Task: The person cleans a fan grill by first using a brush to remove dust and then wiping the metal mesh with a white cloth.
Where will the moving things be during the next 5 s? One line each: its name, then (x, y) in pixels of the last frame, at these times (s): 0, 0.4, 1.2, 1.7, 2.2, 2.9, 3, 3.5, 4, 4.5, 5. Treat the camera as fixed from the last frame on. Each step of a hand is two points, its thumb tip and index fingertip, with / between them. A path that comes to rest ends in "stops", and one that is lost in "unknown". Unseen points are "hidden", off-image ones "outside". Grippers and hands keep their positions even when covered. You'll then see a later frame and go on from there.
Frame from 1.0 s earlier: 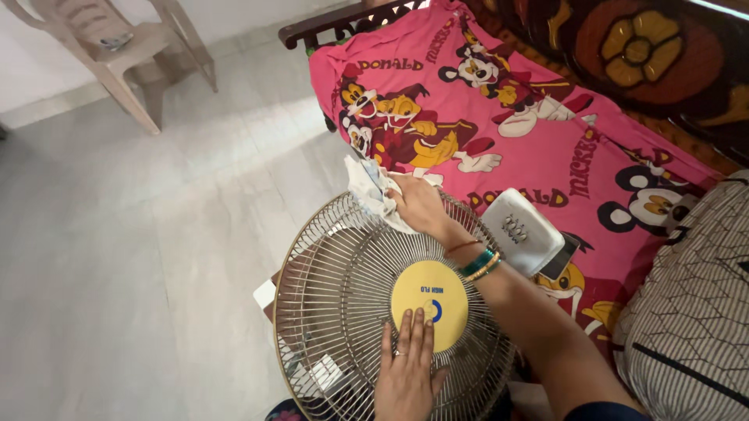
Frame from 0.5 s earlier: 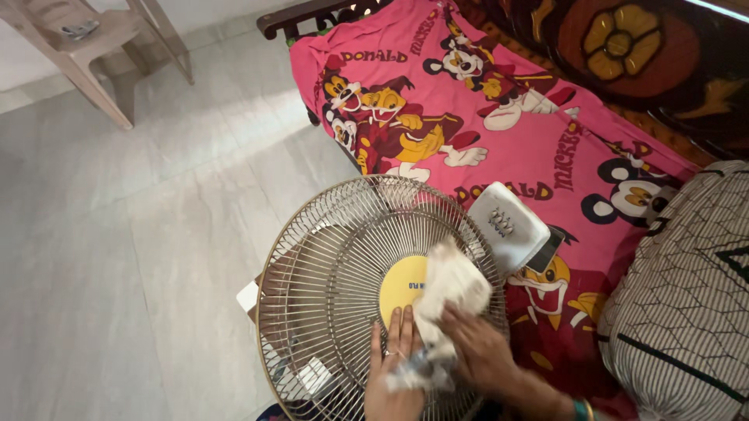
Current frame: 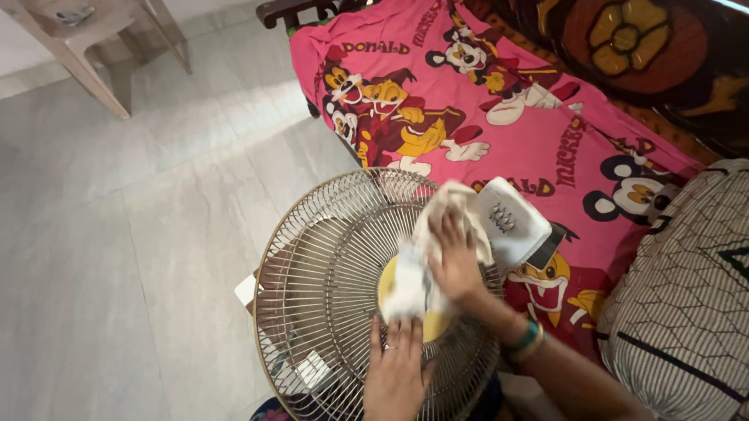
white cloth with blue print: (433, 251) (461, 173) (499, 274) (439, 331) (408, 377) (413, 374) (411, 375) (421, 364) (473, 276) (449, 323) (445, 201)
left hand: (439, 361)/(418, 311) (439, 360)/(417, 313) (437, 358)/(414, 315) (401, 367)/(402, 315) (457, 288)/(463, 274) (475, 273)/(477, 270) (475, 278)/(478, 270) (421, 222)/(398, 182) (427, 221)/(407, 183) (428, 220)/(408, 179) (401, 196)/(390, 164)
right hand: (427, 254)/(434, 216) (447, 196)/(454, 170) (492, 328)/(486, 297) (433, 364)/(429, 346) outside/(407, 392) outside/(406, 389) (415, 407)/(403, 384) (404, 364)/(395, 351) (457, 275)/(461, 249) (441, 328)/(430, 302) (458, 204)/(459, 180)

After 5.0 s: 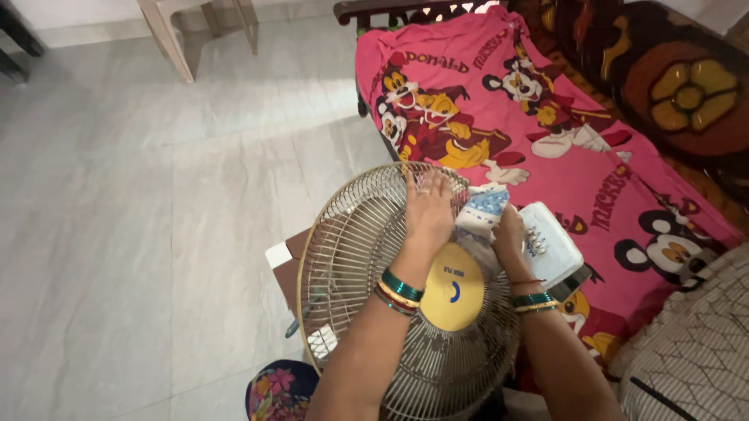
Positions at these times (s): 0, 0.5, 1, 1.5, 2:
white cloth with blue print: (482, 216) (504, 348) (484, 331) (478, 270) (488, 294)
electric fan with metal grill and yellow hub: (412, 290) (415, 287) (414, 276) (415, 276) (422, 275)
left hand: (447, 200)/(443, 171) (459, 212)/(437, 174) (455, 210)/(435, 175) (439, 238)/(435, 204) (340, 361)/(307, 331)
right hand: (494, 222)/(499, 200) (492, 369)/(505, 330) (480, 320)/(470, 295) (464, 280)/(472, 252) (485, 305)/(484, 280)

